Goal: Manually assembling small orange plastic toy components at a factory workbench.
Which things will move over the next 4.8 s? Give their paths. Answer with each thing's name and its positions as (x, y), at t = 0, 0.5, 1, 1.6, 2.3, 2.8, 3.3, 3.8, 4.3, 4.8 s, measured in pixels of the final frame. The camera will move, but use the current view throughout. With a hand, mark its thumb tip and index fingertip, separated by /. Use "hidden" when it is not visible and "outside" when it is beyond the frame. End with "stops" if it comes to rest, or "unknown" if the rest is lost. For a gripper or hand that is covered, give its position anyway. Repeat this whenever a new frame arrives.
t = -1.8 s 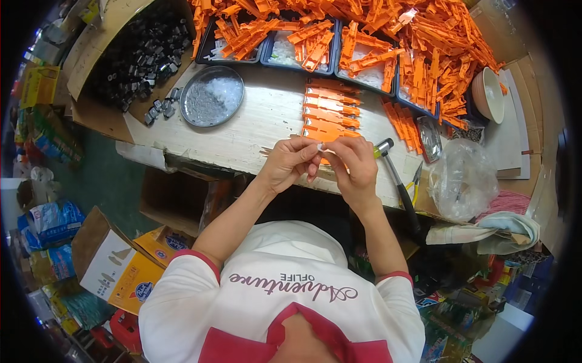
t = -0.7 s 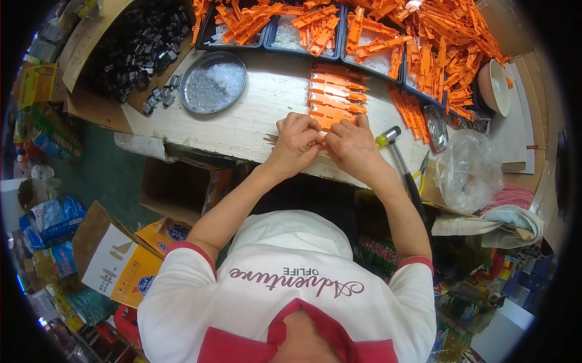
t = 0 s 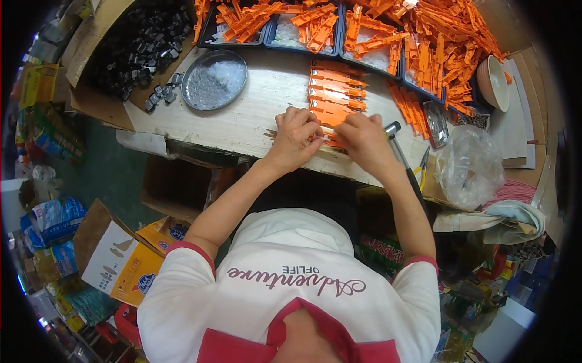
small white plastic plunger: hidden hidden hidden hidden hidden hidden hidden (202, 68) (208, 73) (214, 79)
left hand: (320, 140)/(319, 137) (321, 142)/(325, 137) (320, 146)/(325, 134) (319, 136)/(318, 130) (222, 36)/(223, 32) (218, 36)/(219, 32) (216, 29)/(216, 26) (200, 73)/(201, 68) (211, 75)/(211, 71) (211, 83)/(209, 77)
right hand: (341, 138)/(341, 135) (441, 148)/(441, 145) (457, 170)/(459, 168) (465, 163)/(466, 161) (468, 153)/(468, 146) (468, 151)/(465, 153) (465, 156)/(464, 158) (468, 158)/(469, 155) (473, 158)/(478, 153) (411, 129)/(413, 119)

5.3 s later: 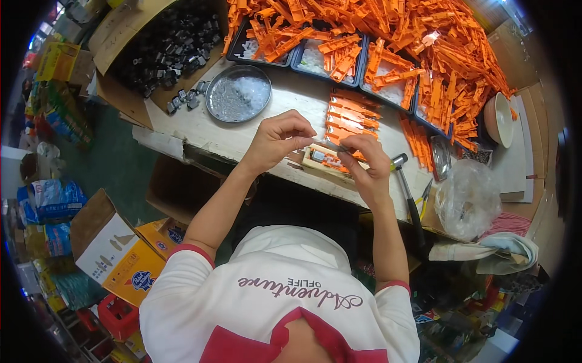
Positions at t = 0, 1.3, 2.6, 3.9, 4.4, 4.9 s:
thin metal spring: (335, 147) (358, 171) (351, 170) (339, 168) hidden hidden
small white plastic plunger: (317, 140) (345, 165) hidden hidden hidden hidden
orange plastic cover shell: hidden hidden hidden (412, 137) (339, 157) (333, 158)
left hand: (310, 145)/(313, 137) (338, 169)/(340, 158) (337, 168)/(338, 166) (321, 152)/(322, 146) (313, 161)/(318, 144) (313, 161)/(321, 149)
right hand: (343, 156)/(345, 145) (365, 179)/(368, 169) (367, 183)/(359, 174) (420, 139)/(416, 136) (344, 167)/(348, 152) (331, 168)/(333, 152)

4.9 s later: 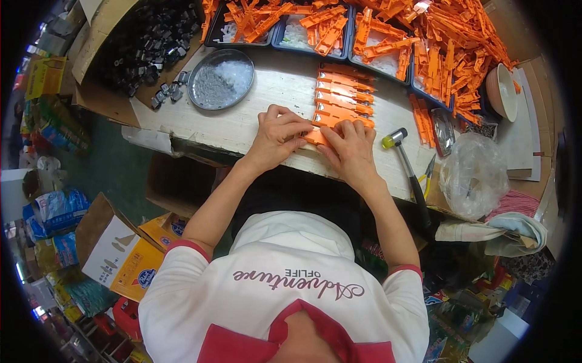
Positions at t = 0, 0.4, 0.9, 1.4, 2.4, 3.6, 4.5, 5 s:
mallet with yellow tip and black handle: (409, 170) (409, 170) (405, 170) (390, 177) (370, 155) (414, 169) (413, 164) (413, 161)
orange plastic cover shell: (326, 137) (337, 143) (339, 143) (340, 145) (333, 142) (349, 127) (345, 131) (345, 131)
left hand: (304, 142)/(311, 128) (305, 142)/(315, 134) (302, 143)/(329, 143) (302, 147)/(333, 142) (309, 141)/(325, 109) (329, 124)/(339, 118) (226, 75)/(224, 69) (174, 106)/(169, 97)
right hand: (324, 148)/(325, 130) (382, 149)/(389, 136) (397, 166)/(402, 156) (376, 163)/(381, 165) (352, 140)/(355, 141) (409, 152)/(411, 146) (339, 35)/(330, 27) (354, 10)/(350, 1)

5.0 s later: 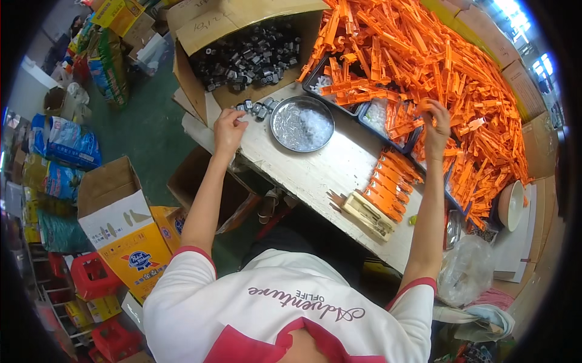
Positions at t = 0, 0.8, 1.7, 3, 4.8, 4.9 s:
orange plastic base shell: (424, 108) (360, 203) (376, 219) stops
small black and silver block: hidden (246, 110) (355, 203) stops
left hand: (246, 122)/(244, 112) (257, 121)/(254, 112) (354, 208)/(357, 199) (374, 118)/(373, 115) (376, 122)/(376, 118) (377, 120)/(380, 116)
right hand: (426, 112)/(427, 104) (354, 215)/(359, 196) (385, 224)/(388, 217) (453, 239)/(452, 239) (455, 232)/(458, 226) (455, 232)/(458, 227)

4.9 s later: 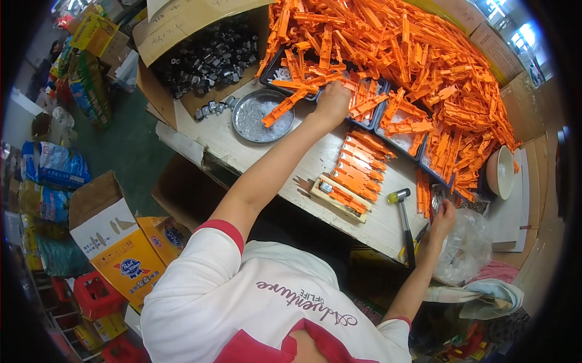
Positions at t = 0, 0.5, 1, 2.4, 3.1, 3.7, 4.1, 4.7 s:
small white plastic gear: hidden (350, 178) (347, 187) (330, 188) hidden hidden hidden hidden
long orange plastic shell: (284, 107) (284, 107) (284, 107) (284, 107) (284, 107) (294, 91) (253, 91) (263, 104)
left hand: (340, 102)/(343, 97) (347, 178)/(352, 171) (346, 187)/(351, 179) (328, 184)/(333, 177) (333, 187)/(329, 182) (289, 107)/(283, 95) (254, 83)/(259, 80) (261, 114)/(270, 101)
right hand: (443, 206)/(445, 201) (374, 190)/(375, 187) (352, 188)/(353, 186) (339, 191)/(340, 188) (348, 192)/(348, 188) (358, 192)/(357, 190) (359, 193)/(359, 191) (377, 211)/(377, 209)

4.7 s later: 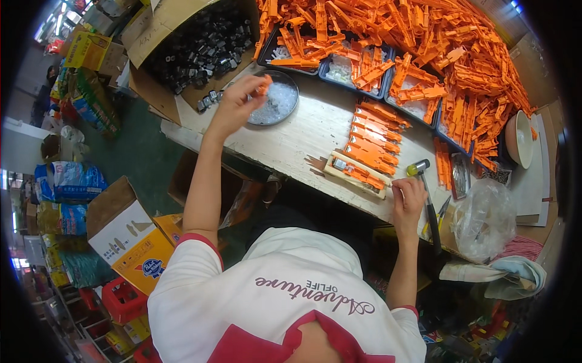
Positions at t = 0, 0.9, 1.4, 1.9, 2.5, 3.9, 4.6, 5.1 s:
long orange plastic shell: (262, 87) (289, 139) (252, 108) (279, 112) (383, 164) (445, 200) (444, 197) (351, 138)
crumpled white tissue: hidden hidden hidden hidden hidden (442, 222) (447, 217) (461, 223)
clear plastic bag: (483, 220) (483, 220) (483, 220) (483, 220) (498, 210) (496, 217) stops
left hand: (262, 97)/(269, 82) (291, 153)/(302, 143) (256, 121)/(256, 104) (266, 109)/(270, 98) (368, 153)/(373, 142) (443, 201)/(442, 193) (441, 202)/(446, 188) (344, 154)/(350, 139)
right hand: (396, 187)/(396, 185) (393, 192)/(393, 190) (412, 195)/(412, 193) (463, 226)/(462, 222) (477, 240)/(492, 229) (444, 234)/(451, 236) (458, 208)/(451, 200) (474, 246)/(474, 246)

